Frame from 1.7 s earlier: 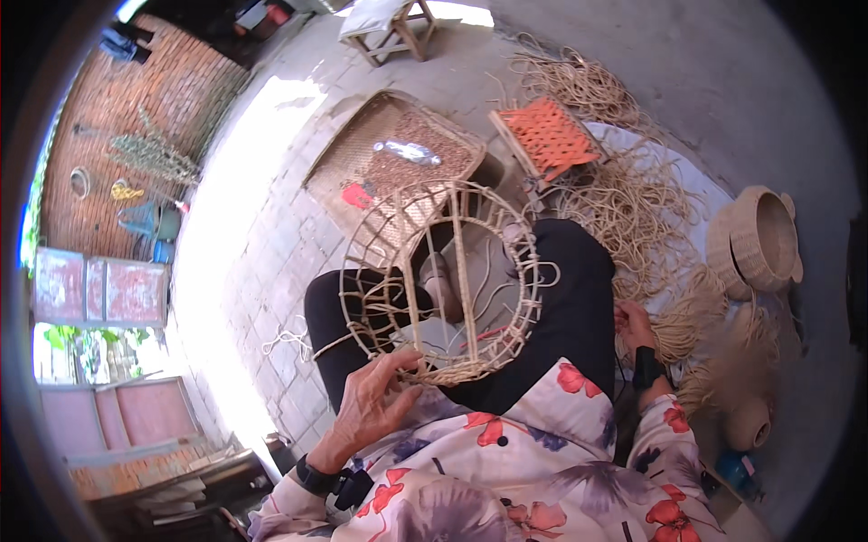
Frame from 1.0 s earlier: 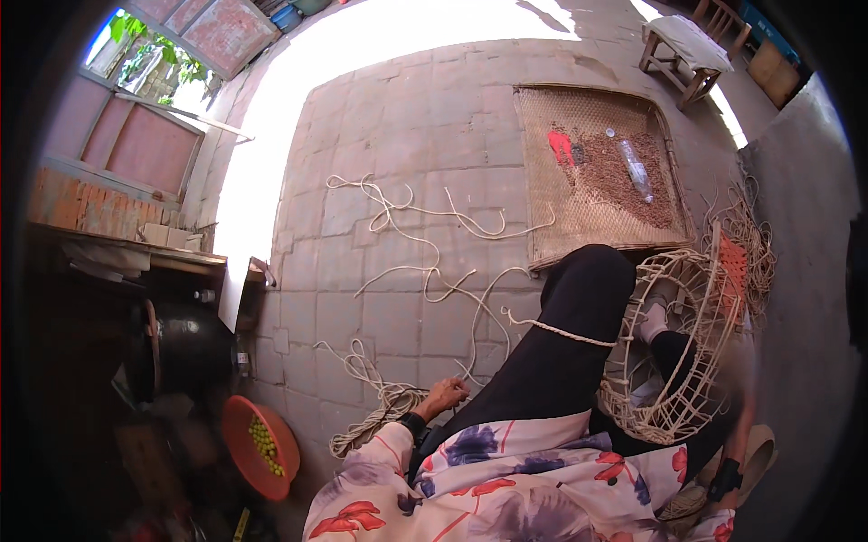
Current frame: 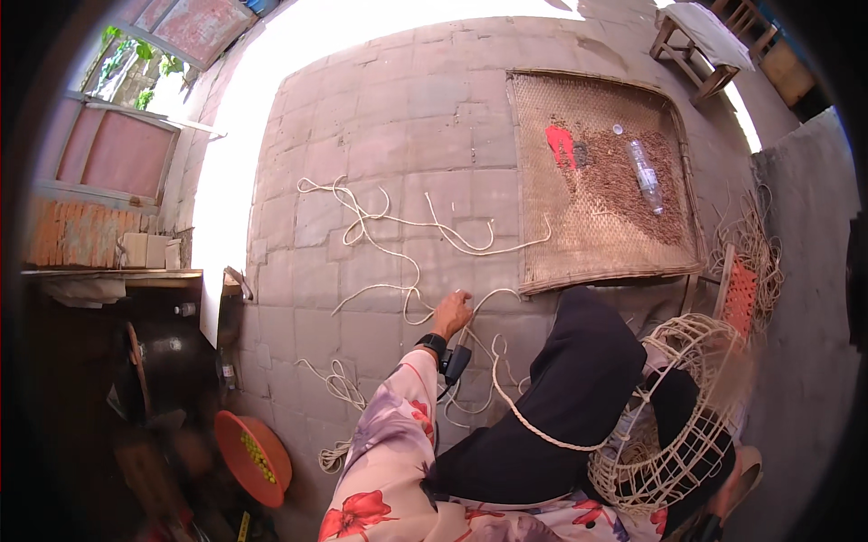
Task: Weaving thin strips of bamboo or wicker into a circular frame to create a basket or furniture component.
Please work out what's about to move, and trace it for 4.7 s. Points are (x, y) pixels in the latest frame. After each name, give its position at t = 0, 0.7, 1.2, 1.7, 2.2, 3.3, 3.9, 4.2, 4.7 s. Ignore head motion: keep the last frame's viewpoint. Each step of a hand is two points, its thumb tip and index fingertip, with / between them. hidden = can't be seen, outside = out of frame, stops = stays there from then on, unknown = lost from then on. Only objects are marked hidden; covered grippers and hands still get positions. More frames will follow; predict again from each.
long twisted straw cord: (427, 225) (439, 243) (443, 258) (427, 271) outside outside outside (686, 498) (667, 534)
left hand: (467, 309)/(468, 297) (484, 283)/(483, 270) (487, 300)/(490, 297) (491, 306)/(491, 297) outside (294, 205)/(259, 154) (596, 488)/(608, 486) (595, 491)/(605, 489) (586, 508)/(605, 514)
right hand: (739, 454)/(727, 443) (732, 465)/(720, 457) (734, 463)/(722, 454) (764, 444)/(762, 440) outside/(569, 529) unknown

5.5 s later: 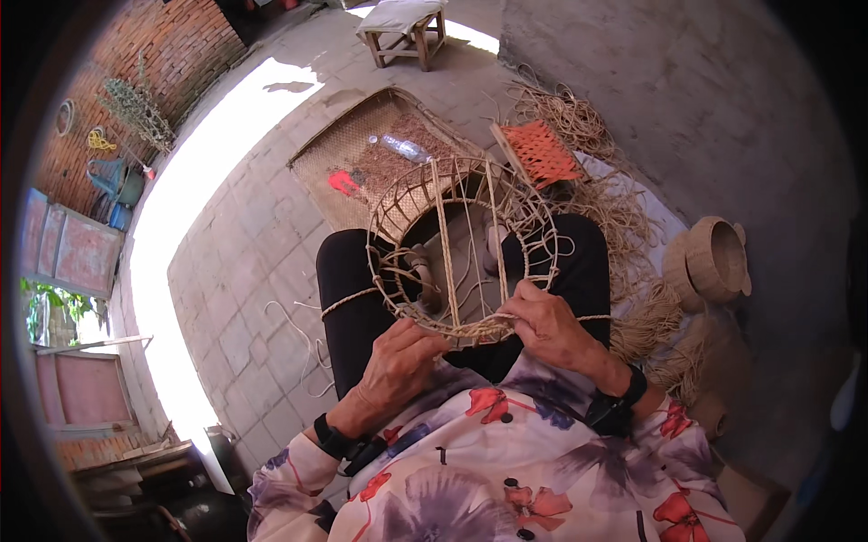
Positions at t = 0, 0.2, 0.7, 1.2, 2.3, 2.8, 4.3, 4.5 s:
long twisted straw cord: (505, 317) (501, 311) (455, 334) (448, 327) (441, 307) (486, 259) (453, 306) (458, 320)
left hand: (433, 355)/(444, 344) (440, 324)/(441, 318) (436, 305)/(435, 299) (445, 358)/(441, 348) (431, 318)/(422, 311) (447, 333)/(444, 326) (447, 337)/(446, 322) (434, 336)/(440, 327)
right hand: (521, 322)/(503, 313) (512, 319)/(498, 311) (468, 344)/(455, 332) (450, 343)/(459, 334) (451, 325)/(457, 313) (488, 268)/(487, 301) (453, 316)/(466, 316) (460, 338)/(474, 335)

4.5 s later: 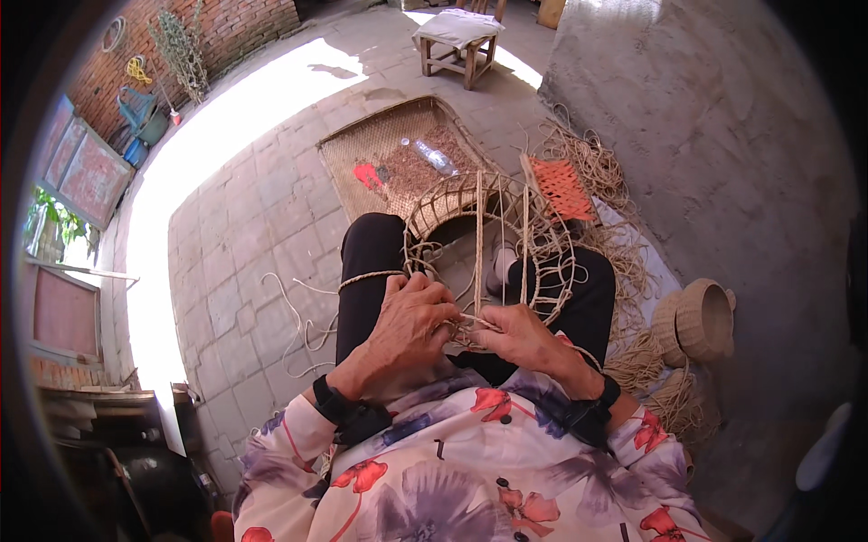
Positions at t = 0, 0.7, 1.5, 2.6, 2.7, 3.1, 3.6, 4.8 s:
long twisted straw cord: (473, 318) (476, 335) (502, 323) (495, 300) (504, 307) (475, 364) (474, 355) (477, 339)
left hand: (448, 330)/(455, 321) (452, 324)/(456, 326) (462, 330)/(462, 325) (464, 336)/(461, 326) (465, 337)/(460, 326) (469, 334)/(462, 322) (471, 331)/(476, 322) (464, 335)/(465, 331)
right hand: (472, 335)/(483, 336) (468, 352)/(481, 347) (487, 336)/(494, 333) (492, 327)/(496, 319) (502, 331)/(502, 323) (480, 376)/(481, 373) (464, 344)/(463, 358) (484, 349)/(486, 345)

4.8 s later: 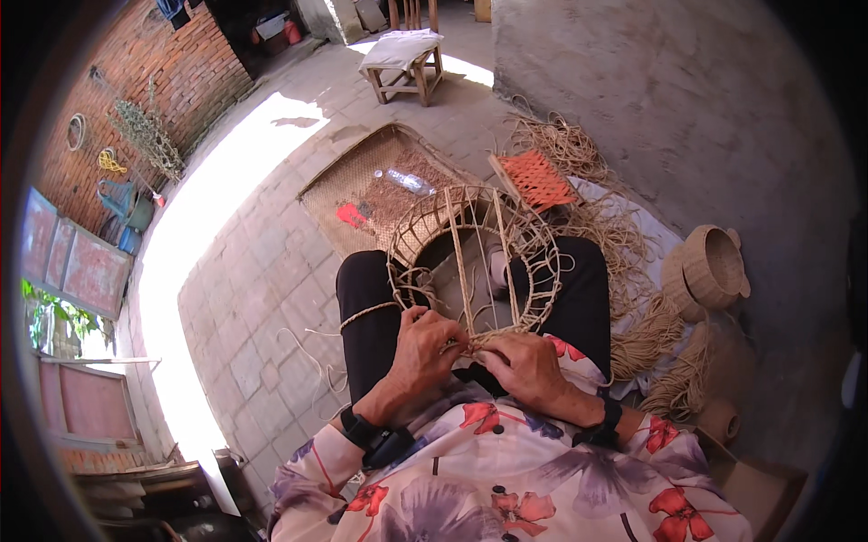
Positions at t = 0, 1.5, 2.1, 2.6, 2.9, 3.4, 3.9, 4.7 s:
long twisted straw cord: (475, 348) (489, 371) (497, 382) (496, 381) (496, 381) (495, 370) (497, 369) (493, 375)
right hand: (484, 356)/(486, 352) (462, 336)/(480, 321) (477, 323)/(488, 326) (482, 334)/(486, 328) (483, 336)/(483, 324) (487, 313)/(488, 310) (496, 328)/(482, 326) (482, 340)/(476, 330)

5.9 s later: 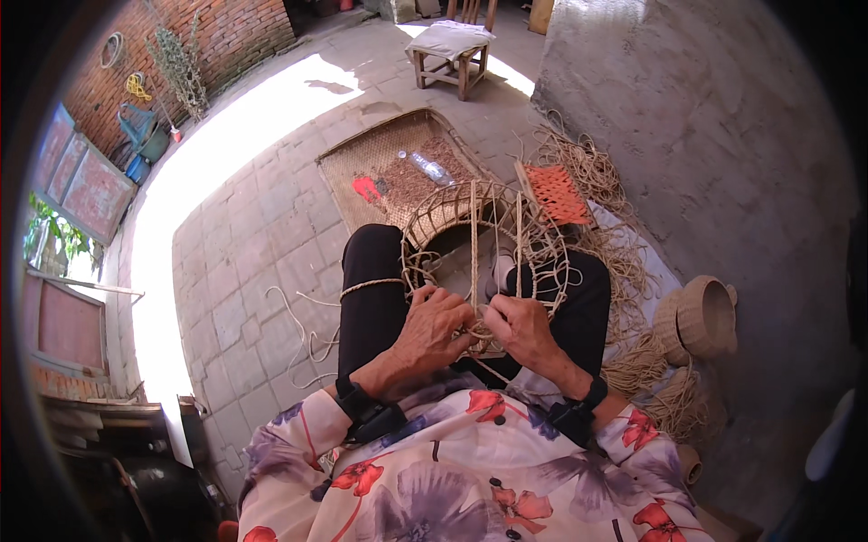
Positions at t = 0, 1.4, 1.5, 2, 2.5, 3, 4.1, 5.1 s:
right hand: (487, 312)/(497, 318) (492, 304)/(493, 313) (491, 312)/(493, 319) (491, 321)/(491, 324) (493, 319)/(492, 321) (491, 325)/(486, 327) (498, 329)/(498, 322) (496, 332)/(500, 328)

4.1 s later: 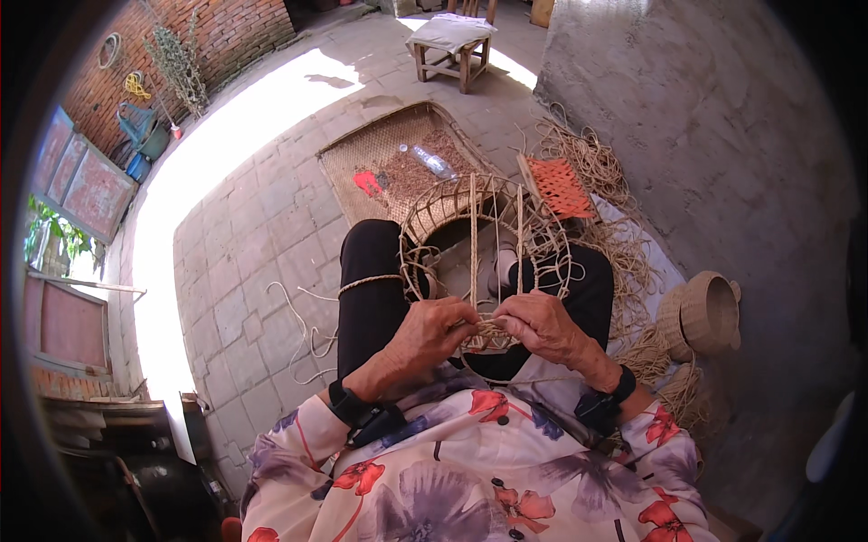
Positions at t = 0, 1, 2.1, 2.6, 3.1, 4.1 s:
long twisted straw cord: (483, 377) (489, 369) (486, 374) (492, 363) stops

